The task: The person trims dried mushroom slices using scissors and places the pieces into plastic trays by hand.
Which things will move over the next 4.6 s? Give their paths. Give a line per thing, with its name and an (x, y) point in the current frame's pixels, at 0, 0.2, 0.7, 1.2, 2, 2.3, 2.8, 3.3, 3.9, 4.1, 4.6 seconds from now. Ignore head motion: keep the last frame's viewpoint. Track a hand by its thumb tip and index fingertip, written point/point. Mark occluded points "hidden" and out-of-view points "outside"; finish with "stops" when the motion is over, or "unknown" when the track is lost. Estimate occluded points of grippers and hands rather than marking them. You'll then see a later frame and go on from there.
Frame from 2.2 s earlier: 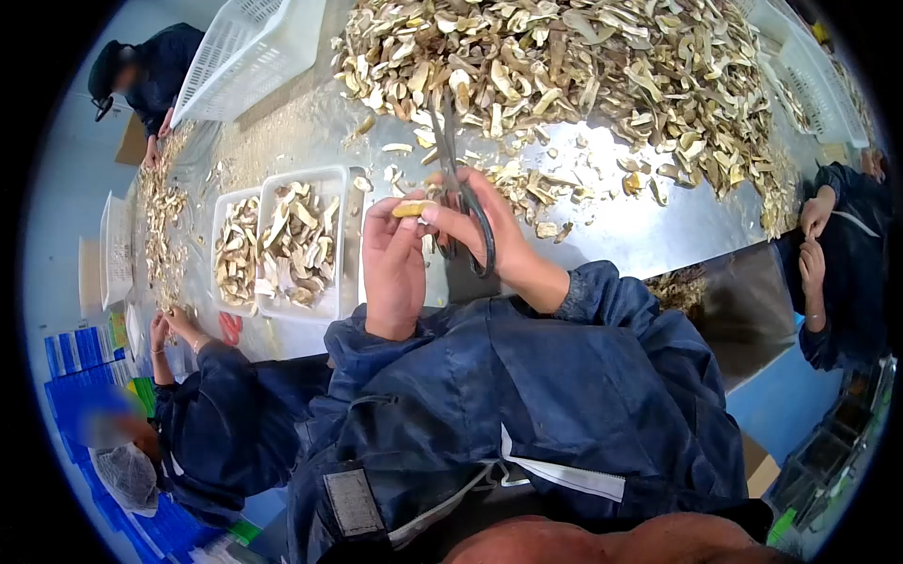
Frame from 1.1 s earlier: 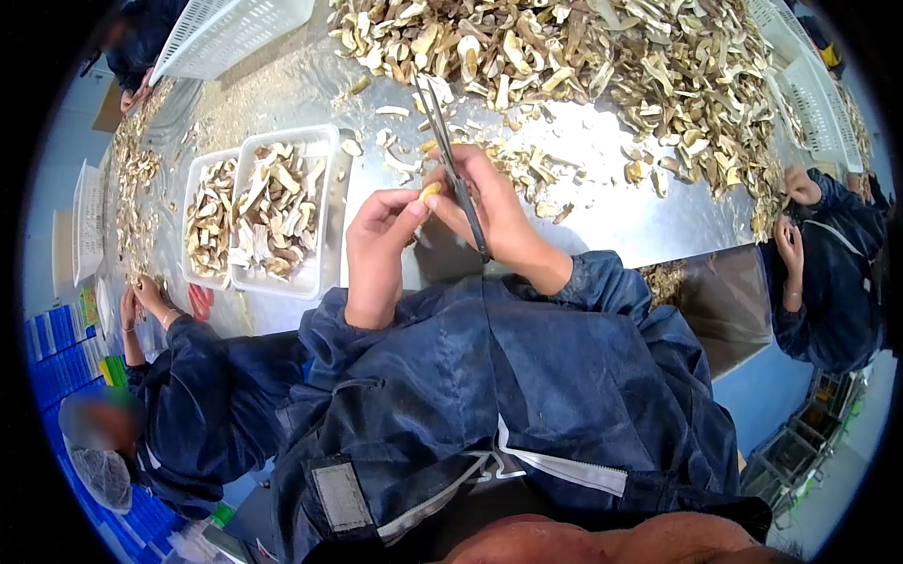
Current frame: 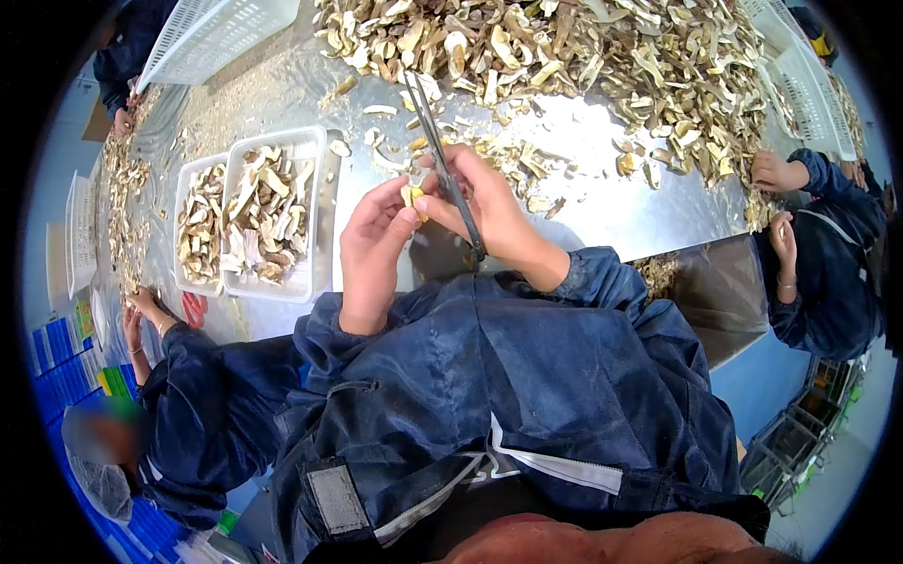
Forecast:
black metal scissors: (444, 172) (452, 167) (446, 199) (460, 181) (506, 169) (505, 167) (499, 170) (465, 206) (513, 173) stops
yellow-brown mushroom chunk: (415, 197) (419, 202) (390, 235) stops
thin pale mushroom slice: (380, 109) (380, 109) (380, 109) (380, 109) (383, 113) (402, 92) (388, 128) (384, 170) (379, 134) hidden hidden
left hand: (415, 211)/(407, 181) (404, 210)/(398, 177) (236, 244)/(215, 223) (262, 260)/(247, 245) (383, 116)/(380, 107) (411, 99)/(409, 87) (404, 129)/(398, 134) (406, 173)/(412, 174) (379, 128)/(380, 118) (425, 123)/(416, 121) (423, 132)/(417, 125)
right hand: (418, 203)/(425, 166) (421, 198)/(428, 161) (428, 230)/(423, 203) (438, 202)/(438, 177) (479, 188)/(478, 162) (481, 187)/(478, 162) (479, 189)/(474, 170) (454, 237)/(467, 210) (498, 187)/(489, 176) stops

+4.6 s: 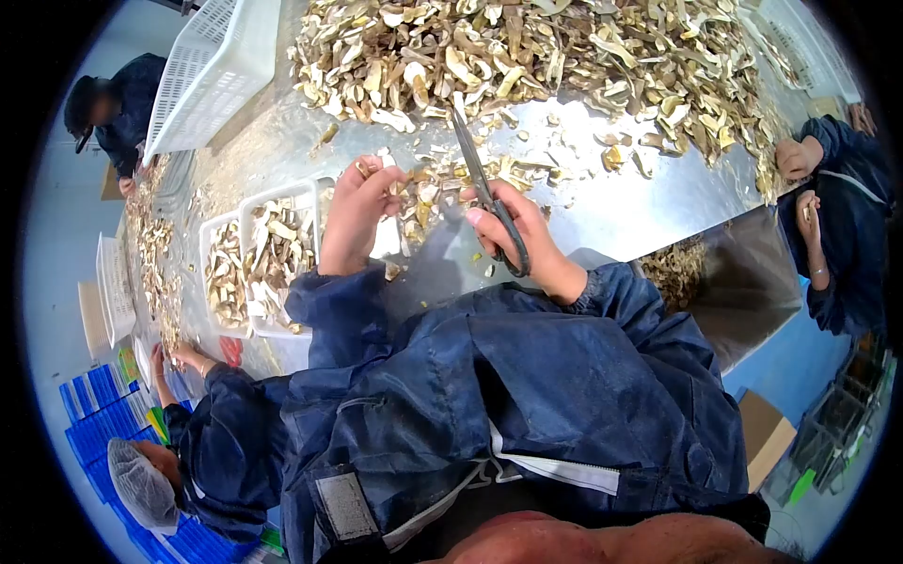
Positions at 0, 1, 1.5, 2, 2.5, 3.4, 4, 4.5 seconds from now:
black metal scissors: (484, 193) (434, 252) (434, 254) (434, 258) (432, 259) (444, 229) (428, 255) (433, 261)
curved white mushroom slice: (387, 162) (355, 213) (356, 217) (355, 220) (356, 221) (362, 221) (362, 221) (360, 228)
left hand: (393, 171)/(387, 165) (338, 215)/(360, 192) (340, 212)/(367, 197) (343, 214)/(358, 202) (342, 213)/(356, 205) (353, 220)/(363, 213) (348, 215)/(359, 204) (347, 228)/(353, 216)
right hand: (469, 215)/(463, 198) (435, 283)/(418, 237) (435, 285)/(420, 239) (435, 285)/(419, 241) (437, 287)/(421, 244) (441, 257)/(433, 214) (443, 281)/(423, 240) (435, 274)/(421, 233)

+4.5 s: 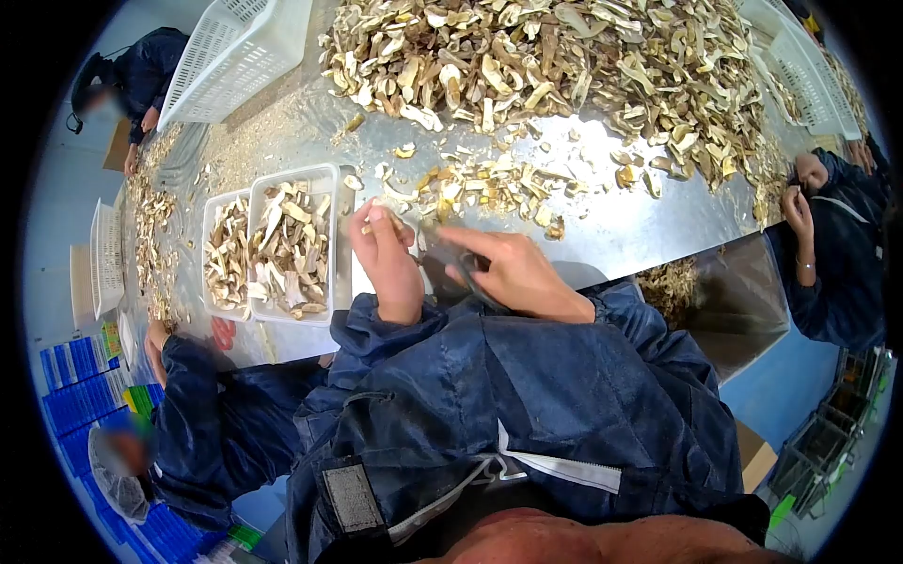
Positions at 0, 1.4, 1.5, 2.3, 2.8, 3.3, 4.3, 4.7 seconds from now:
black metal scissors: (457, 254) (492, 193) (491, 192) (469, 234) (473, 230) (501, 193) (506, 188) (508, 188)
long white mushroom slice: (420, 117) (426, 123) (411, 132) (403, 197) (409, 200) (396, 173) hidden hidden
broad white mushroom slice: hidden hidden hidden hidden hidden hidden (439, 113) (418, 129)
left hand: (376, 212)/(380, 202) (413, 132)/(411, 123) (411, 138)/(406, 132) (406, 204)/(412, 203) (417, 201)/(417, 208) (393, 157)/(402, 144) (452, 122)/(431, 107) (433, 136)/(416, 119)
right hand: (457, 267)/(448, 225) (479, 210)/(478, 196) (481, 209)/(480, 197) (454, 257)/(456, 225) (460, 255)/(464, 225) (486, 201)/(482, 194) (494, 203)/(490, 190) (496, 202)/(493, 190)

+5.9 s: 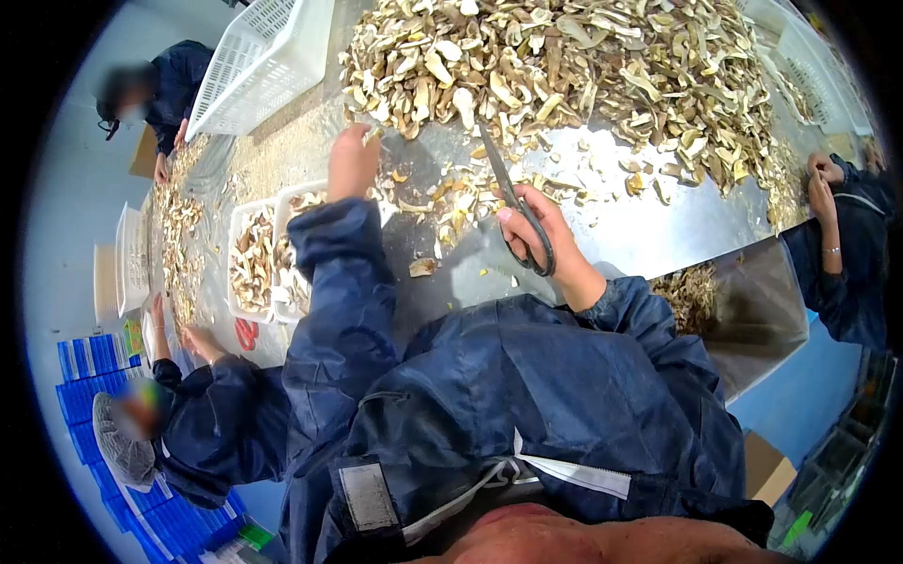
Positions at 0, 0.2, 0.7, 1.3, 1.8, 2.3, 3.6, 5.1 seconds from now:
narrow tan mushroom slice: hidden hidden (345, 99) (385, 140) (364, 157) hidden hidden hidden
left hand: (373, 137)/(366, 127) (386, 146)/(377, 138) (350, 112)/(342, 106) (378, 141)/(384, 127) (363, 148)/(368, 139) (391, 123)/(376, 123) (372, 128)/(373, 127) (420, 183)/(422, 176)
right hand: (501, 212)/(496, 201) (502, 213)/(495, 201) (502, 213)/(494, 198) (500, 213)/(493, 199) (498, 213)/(493, 200) (500, 210)/(492, 198) (498, 214)/(494, 200) (487, 224)/(488, 215)

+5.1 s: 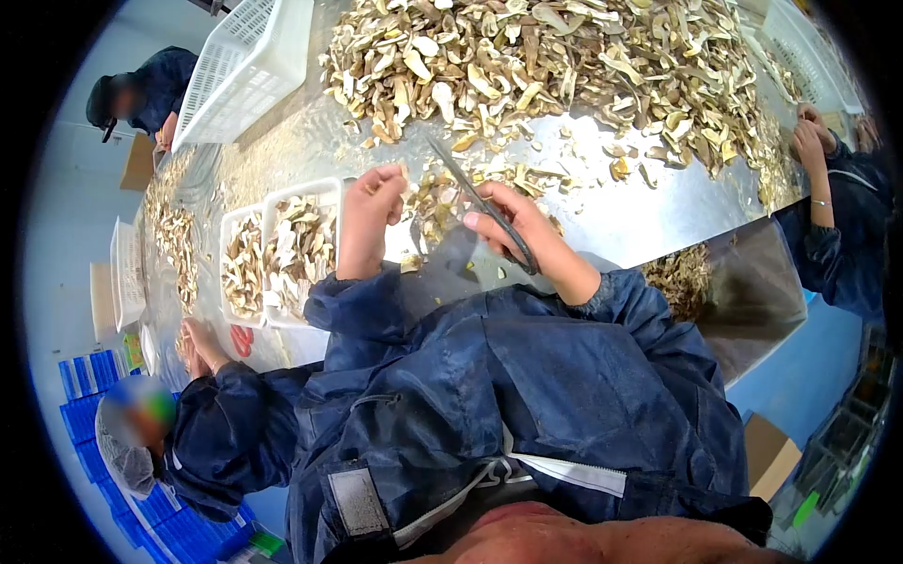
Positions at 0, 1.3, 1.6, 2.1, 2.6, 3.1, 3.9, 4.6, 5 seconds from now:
black metal scissors: (477, 202) (491, 188) (492, 190) (492, 190) (483, 216) (455, 230) (444, 237) (477, 197) (476, 197)
small cream mushroom slice: (404, 176) (357, 167) (403, 171) (402, 182) (395, 215) (402, 218) (383, 223) (371, 168) hidden
left hand: (401, 179)/(403, 173) (372, 162)/(368, 160) (418, 172)/(407, 168) (407, 186)/(401, 179) (405, 203)/(397, 199) (411, 216)/(404, 207) (403, 223)/(403, 224) (366, 147)/(371, 146) (397, 148)/(380, 146)
right hand: (468, 217)/(469, 207) (482, 205)/(475, 194) (483, 205)/(475, 192) (484, 205)/(476, 194) (463, 229)/(467, 212) (446, 258)/(461, 232) (439, 268)/(449, 235) (469, 208)/(464, 204) (470, 213)/(466, 207)

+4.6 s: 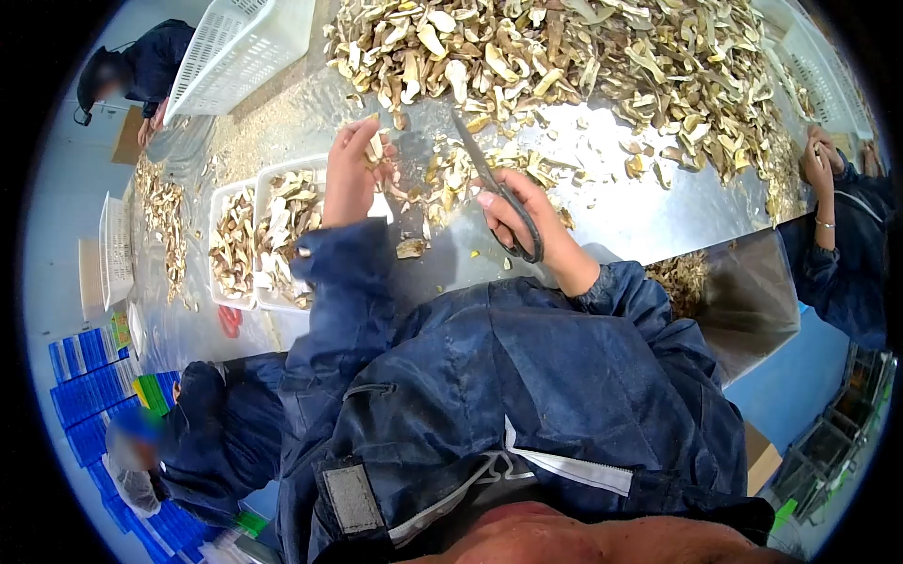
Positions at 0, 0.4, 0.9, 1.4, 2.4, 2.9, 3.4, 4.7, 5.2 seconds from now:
black metal scissors: (491, 185) (490, 184) (489, 186) (488, 183) (490, 182) (470, 218) (477, 208) (493, 184) (492, 184)
small white mushroom piece: hidden hidden hidden hidden (366, 100) (387, 153) (404, 191) hidden hidden
left hand: (372, 123)/(377, 122) (403, 125)/(384, 122) (303, 158)/(287, 151) (376, 95)/(372, 86) (381, 102)/(379, 104) (385, 160)/(376, 156) (402, 171)/(403, 173) (411, 115)/(397, 106) (419, 71)/(403, 67)
right hand: (482, 196)/(475, 190) (484, 202)/(478, 194) (482, 202)/(474, 193) (485, 200)/(474, 193) (488, 199)/(475, 190) (452, 239)/(459, 222) (459, 223)/(466, 211) (489, 200)/(482, 196) (488, 199)/(477, 192)

